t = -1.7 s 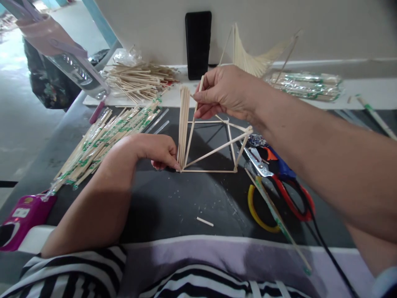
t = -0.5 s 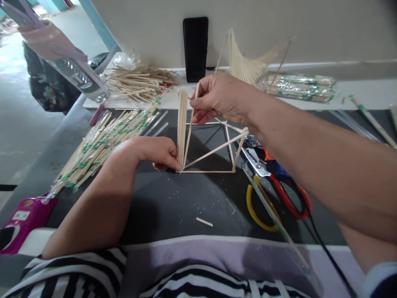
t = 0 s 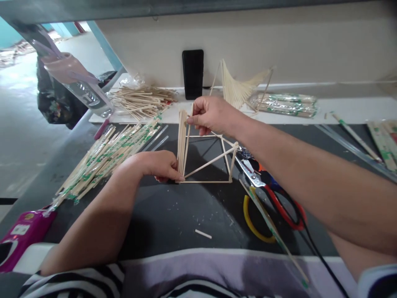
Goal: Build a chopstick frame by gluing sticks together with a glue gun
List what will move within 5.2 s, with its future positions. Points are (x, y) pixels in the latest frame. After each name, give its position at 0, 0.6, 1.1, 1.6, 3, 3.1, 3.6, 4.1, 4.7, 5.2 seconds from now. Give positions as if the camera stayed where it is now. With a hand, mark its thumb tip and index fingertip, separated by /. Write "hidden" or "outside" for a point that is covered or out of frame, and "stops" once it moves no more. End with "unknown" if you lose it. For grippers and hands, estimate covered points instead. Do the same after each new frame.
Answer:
bare wooden chopstick: (188, 139) (186, 139) (187, 138) (187, 138) (187, 139) (188, 137) (188, 136) (188, 139) (186, 140) (200, 115)
left hand: (183, 181)/(171, 183) (183, 179)/(169, 181) (183, 179)/(171, 181) (180, 179)/(171, 179) (183, 177)/(173, 180) (182, 177)/(172, 179) (182, 178)/(174, 179) (182, 178)/(172, 180) (182, 177)/(172, 179) (178, 150)/(173, 153)
right hand: (182, 123)/(193, 120) (186, 121)/(194, 115) (184, 115)/(190, 114) (187, 117)/(190, 114) (185, 112)/(190, 116) (185, 112)/(190, 116) (187, 112)/(190, 115) (185, 112)/(188, 114) (184, 112)/(190, 110) (201, 86)/(205, 86)

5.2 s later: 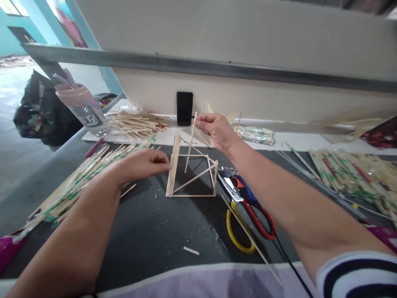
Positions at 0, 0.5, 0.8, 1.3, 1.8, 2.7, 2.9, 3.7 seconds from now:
bare wooden chopstick: (191, 142) (206, 164) (236, 174) (234, 213) (216, 206) (222, 209) (217, 199) (198, 197)
long wooden chopstick: (251, 238) (251, 238) (251, 238) (251, 238) (251, 238) (251, 238) (247, 230) (218, 272)
left hand: (173, 169)/(167, 172) (224, 141)/(216, 148) (244, 187)/(231, 186) (243, 217)/(233, 215) (228, 209)/(219, 210) (230, 211)/(219, 214) (225, 204)/(215, 204) (216, 198)/(205, 199)
right hand: (192, 123)/(195, 123) (215, 137)/(221, 140) (257, 188)/(251, 181) (268, 243)/(257, 226) (262, 230)/(255, 222) (261, 224)/(251, 208) (263, 259)/(266, 258) (248, 227)/(246, 206)

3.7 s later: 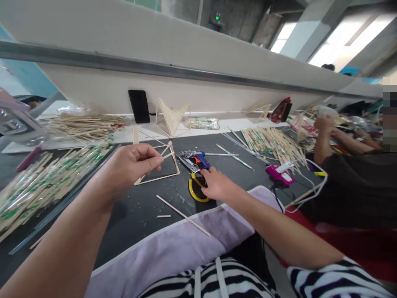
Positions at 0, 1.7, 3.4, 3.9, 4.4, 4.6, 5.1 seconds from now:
bare wooden chopstick: (153, 164) (151, 155) (149, 179) (154, 179) (146, 179) (143, 180) (150, 176)
red and yellow handled scissors: (197, 179) (189, 173) (189, 179) (188, 181) stops
left hand: (166, 160)/(160, 166) (157, 152)/(156, 154) (163, 162)/(168, 171) (174, 166)/(173, 178) unknown
right hand: (204, 188)/(202, 175) (196, 183)/(179, 164) (190, 185)/(178, 173) unknown

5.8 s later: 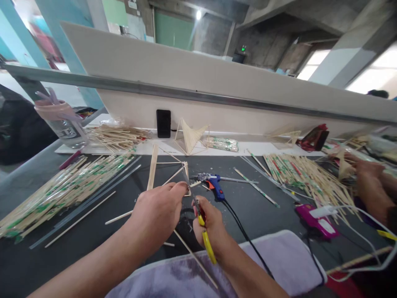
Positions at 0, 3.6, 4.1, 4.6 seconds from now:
bare wooden chopstick: (154, 202) (147, 198) (113, 147) (161, 176)
red and yellow handled scissors: (199, 215) (196, 211) (183, 236) (159, 240)
left hand: (175, 195)/(180, 199) (176, 190)/(175, 197) (114, 153)/(114, 161) (162, 183)/(159, 190)
right hand: (197, 221)/(191, 213) (191, 210)/(186, 207) (186, 244)/(181, 229) (179, 239)/(173, 228)

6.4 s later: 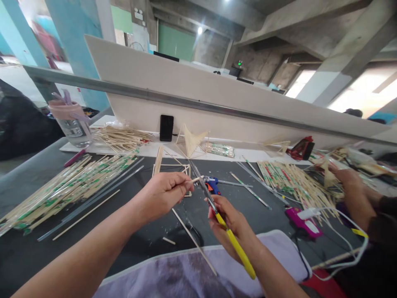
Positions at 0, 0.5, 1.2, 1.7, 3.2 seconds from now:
bare wooden chopstick: (174, 189) (179, 192) (128, 177) (160, 177) (162, 155)
red and yellow handled scissors: hidden (216, 219) (166, 248) (162, 247) (162, 247)
blue hot glue gun: (212, 184) (212, 184) (212, 184) (212, 184) (223, 149)
left hand: (189, 186)/(192, 195) (194, 189)/(192, 201) (144, 137)/(151, 144) (169, 156)/(174, 154) (167, 157)/(170, 157)

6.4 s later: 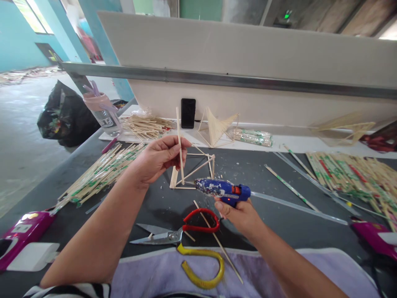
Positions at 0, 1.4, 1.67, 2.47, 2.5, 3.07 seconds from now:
bare wooden chopstick: (180, 147) (196, 181) (197, 182) (197, 182) (197, 182) (194, 183)
blue hot glue gun: (228, 190) (258, 173) (257, 173) (256, 173) (256, 173) (259, 167)
left hand: (183, 146)/(189, 146) (203, 182)/(206, 188) (203, 182)/(206, 188) (203, 182)/(206, 189) (203, 182)/(206, 188) (196, 183)/(202, 190)
right hand: (214, 202)/(212, 204) (238, 178)/(236, 182) (238, 177)/(237, 183) (237, 176)/(236, 181) (238, 176)/(236, 181) (243, 172)/(237, 175)

